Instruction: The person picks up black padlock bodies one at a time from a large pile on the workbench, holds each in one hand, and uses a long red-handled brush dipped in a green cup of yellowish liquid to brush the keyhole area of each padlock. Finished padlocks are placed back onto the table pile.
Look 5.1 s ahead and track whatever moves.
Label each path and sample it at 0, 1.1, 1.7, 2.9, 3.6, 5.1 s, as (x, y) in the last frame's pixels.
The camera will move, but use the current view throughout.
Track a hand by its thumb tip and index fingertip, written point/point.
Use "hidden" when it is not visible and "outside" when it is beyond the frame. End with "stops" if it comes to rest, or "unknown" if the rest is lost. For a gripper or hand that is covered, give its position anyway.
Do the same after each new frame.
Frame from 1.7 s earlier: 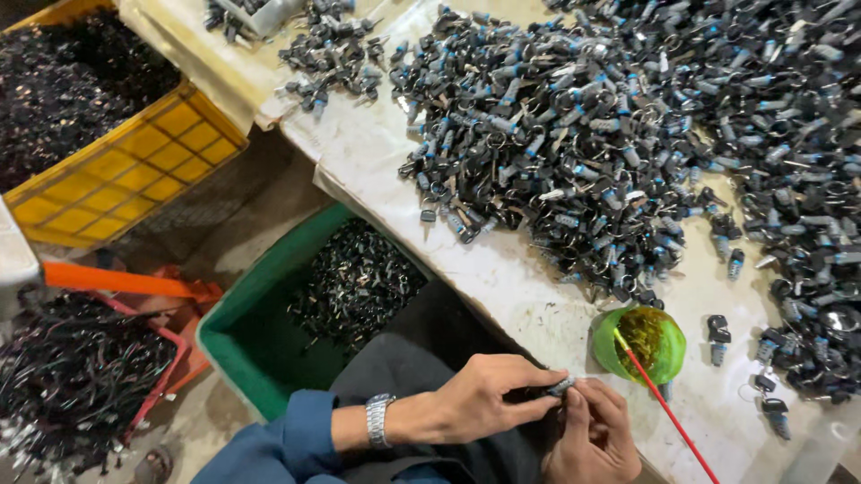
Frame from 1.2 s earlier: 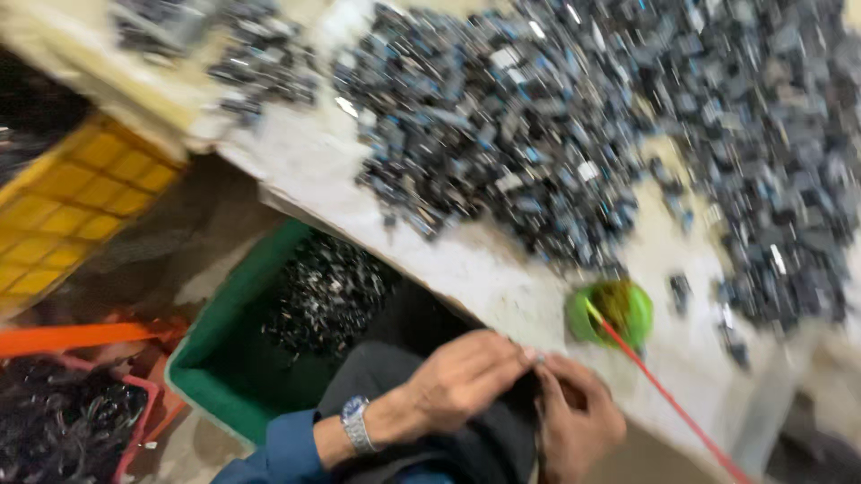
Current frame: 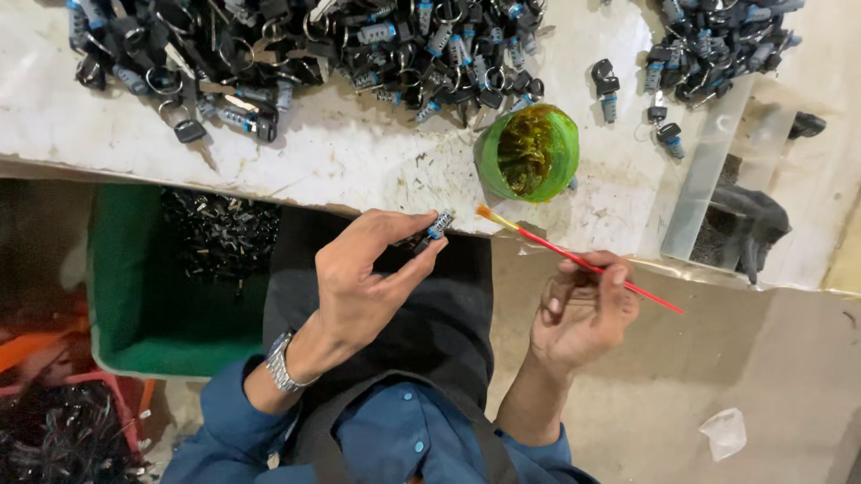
red-handled brush: (579, 259) (617, 223) (612, 219) (612, 219) (612, 219) (606, 252)
lock cylinder with black keys: (246, 122) (246, 122) (270, 131) (392, 217) (448, 259) (441, 234)
left hand: (437, 244)/(427, 214) (303, 221)/(276, 195) (274, 135)/(257, 124) (401, 227)/(388, 207) (437, 273)/(442, 258) (448, 245)/(435, 223)
right hand: (626, 273)/(590, 262) (608, 214)/(577, 211) (415, 237)/(426, 191) (460, 242)/(464, 234) (463, 267)/(475, 259) (649, 273)/(619, 256)

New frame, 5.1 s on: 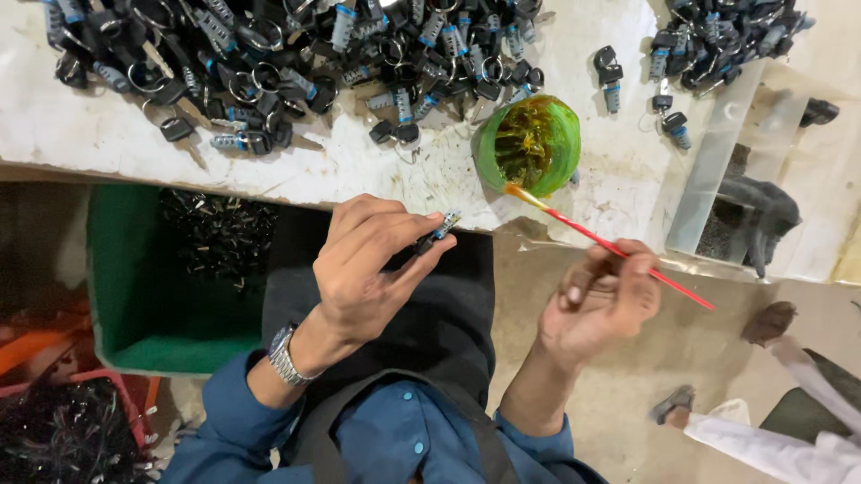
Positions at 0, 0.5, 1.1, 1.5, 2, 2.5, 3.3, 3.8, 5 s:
red-handled brush: (609, 246) (621, 212) (621, 212) (621, 212) (621, 212) (621, 212) (650, 245) (569, 257) (620, 222)
lock cylinder with black keys: (405, 116) (405, 116) (375, 142) (373, 174) (440, 258) (446, 266) (422, 248) (438, 239) hidden
lock cylinder with black keys: (242, 141) (242, 141) (242, 141) (242, 141) (242, 141) (242, 141) (242, 141) (242, 141) (238, 158)
left hand: (447, 241)/(432, 219) (397, 177)/(373, 152) (374, 159)/(363, 139) (380, 194)/(368, 164) (426, 258)/(447, 258) (431, 267)/(447, 268) (407, 240)/(429, 235) (423, 230)/(449, 223) (248, 171)/(222, 154)
right hand: (654, 266)/(623, 249) (492, 225)/(497, 222) (451, 220)/(453, 210) (454, 211)/(458, 209) (463, 257)/(471, 250) (467, 264)/(481, 259) (654, 241)/(633, 225) (609, 265)/(584, 254) (448, 232)/(459, 208)

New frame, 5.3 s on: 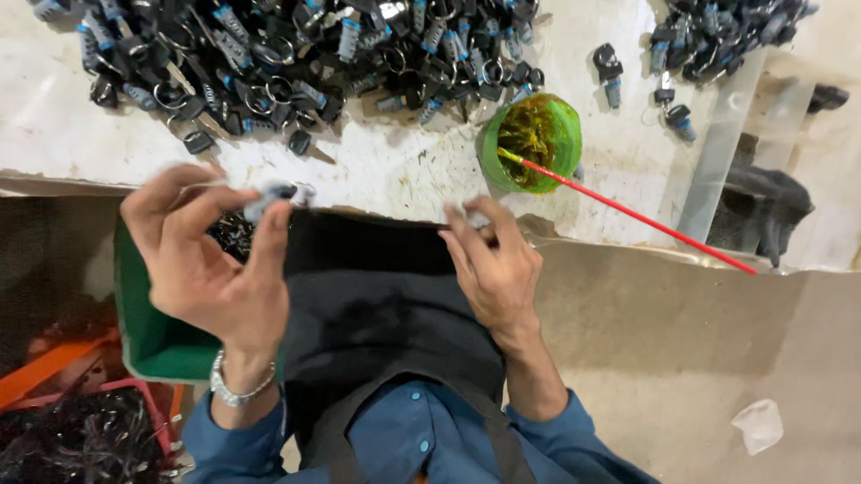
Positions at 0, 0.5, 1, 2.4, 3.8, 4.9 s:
red-handled brush: (627, 211) (627, 211) (627, 211) (589, 243) (609, 214) (609, 214)
lock cylinder with black keys: (273, 200) (445, 252) (458, 263) (435, 229) hidden hidden
lock cylinder with black keys: hidden hidden hidden hidden (334, 156) (458, 252)
left hand: (288, 199)/(267, 188) (445, 267)/(439, 230) (454, 273)/(447, 247) (438, 243)/(428, 211) (358, 171)/(315, 157) (446, 267)/(447, 240)
right hand: (443, 239)/(448, 212) (471, 253)/(475, 245) (487, 248)/(499, 243) (627, 255)/(600, 244) (420, 230)/(429, 185) (474, 248)/(494, 244)

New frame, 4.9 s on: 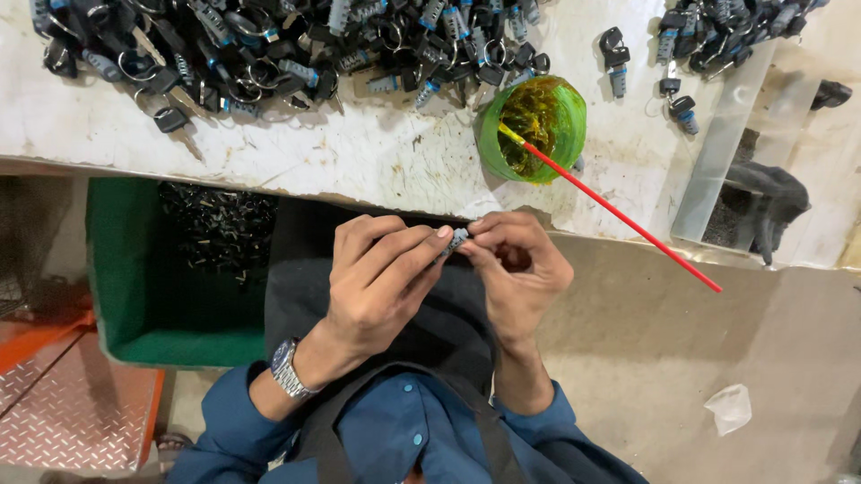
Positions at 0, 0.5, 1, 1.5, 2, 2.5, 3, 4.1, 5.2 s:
red-handled brush: (609, 207) (643, 224) (597, 240) (588, 253) (627, 211) (617, 207) stops
lock cylinder with black keys: (453, 242) (435, 234) (435, 222) (432, 223) hidden hidden hidden hidden hidden
lock cylinder with black keys: hidden hidden hidden hidden hidden hidden hidden (176, 117) (417, 249)
left hand: (440, 258)/(443, 230) (435, 245)/(432, 216) (438, 234)/(432, 205) (440, 236)/(433, 206) (296, 216)/(271, 190) (222, 149)/(201, 136) (166, 141)/(129, 125) (137, 146)/(111, 110) (422, 254)/(405, 238)
right hand: (470, 238)/(490, 235) (656, 232)/(634, 215) (648, 263)/(622, 251) (629, 268)/(607, 256) (608, 199)/(601, 186) (435, 225)/(433, 213) (330, 210)/(316, 165) (409, 233)/(407, 223) (441, 239)/(444, 233)

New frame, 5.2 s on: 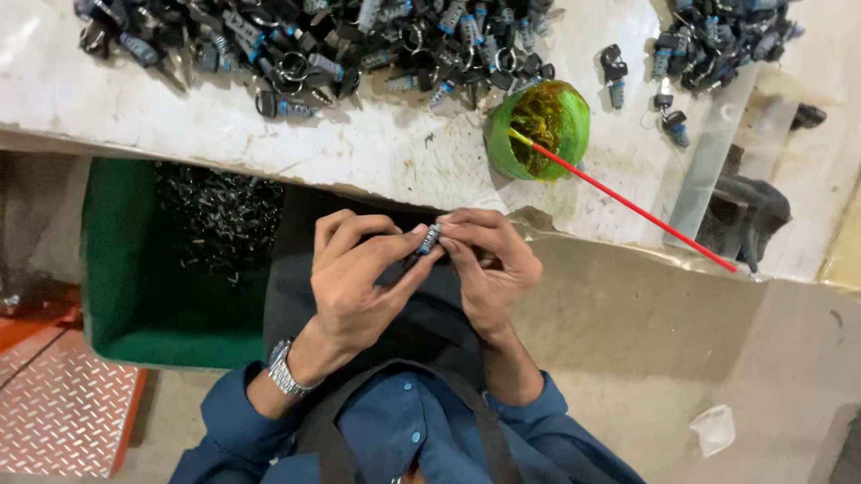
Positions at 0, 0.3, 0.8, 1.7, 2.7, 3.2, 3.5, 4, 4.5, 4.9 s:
red-handled brush: (623, 200) (623, 200) (651, 210) (580, 244) (607, 194) stops
lock cylinder with black keys: (426, 242) (443, 240) (437, 226) (452, 217) hidden hidden hidden hidden hidden hidden
lock cylinder with black keys: (282, 106) (282, 106) (282, 106) (282, 106) (284, 106) (323, 170) (427, 229) (447, 254) (454, 260) (471, 259)
left hand: (431, 247)/(418, 228) (432, 249)/(430, 233) (431, 237)/(434, 209) (454, 231)/(449, 201) (280, 146)/(281, 116) (328, 187)/(316, 160) (426, 246)/(417, 214) (429, 248)/(449, 265) (439, 270)/(452, 258) (451, 272)/(454, 243)
right hand: (448, 235)/(452, 228) (453, 248)/(466, 240) (655, 217)/(632, 203) (622, 255)/(593, 246) (471, 214)/(474, 201) (427, 217)/(428, 192) (454, 232)/(462, 227) (453, 251)/(476, 246) (458, 263)/(480, 247) (548, 231)/(550, 218)

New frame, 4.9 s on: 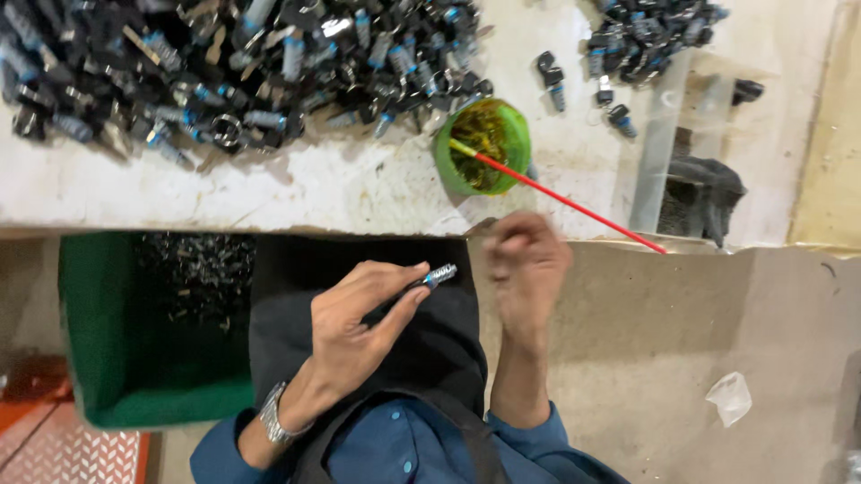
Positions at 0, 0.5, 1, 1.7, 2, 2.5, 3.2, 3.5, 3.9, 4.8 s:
red-handled brush: (557, 196) (572, 207) (548, 244) (580, 230) (566, 203) (566, 204) (566, 204) (566, 204) (566, 204) (588, 218)
lock cylinder with black keys: (435, 278) (406, 244) (403, 235) (348, 252) hidden hidden hidden hidden hidden hidden
lock cylinder with black keys: (273, 121) (273, 121) (273, 121) (273, 121) (273, 121) (280, 162) (418, 266) (423, 269) (429, 270) (405, 247)
left hand: (419, 293)/(416, 264) (398, 262)/(388, 232) (403, 250)/(390, 225) (359, 258)/(340, 236) (276, 216)/(262, 193) (283, 179)/(262, 159) (423, 276)/(409, 248) (428, 281)/(415, 253) (432, 284)/(420, 258) (402, 260)/(396, 226)
right hand: (507, 239)/(508, 225) (586, 206)/(566, 192) (591, 252)/(563, 243) (607, 239)/(583, 225) (534, 203)/(528, 193) (367, 237)/(378, 181) (440, 262)/(450, 254) (442, 263)/(454, 258) (444, 268)/(457, 262) (598, 215)/(578, 204)

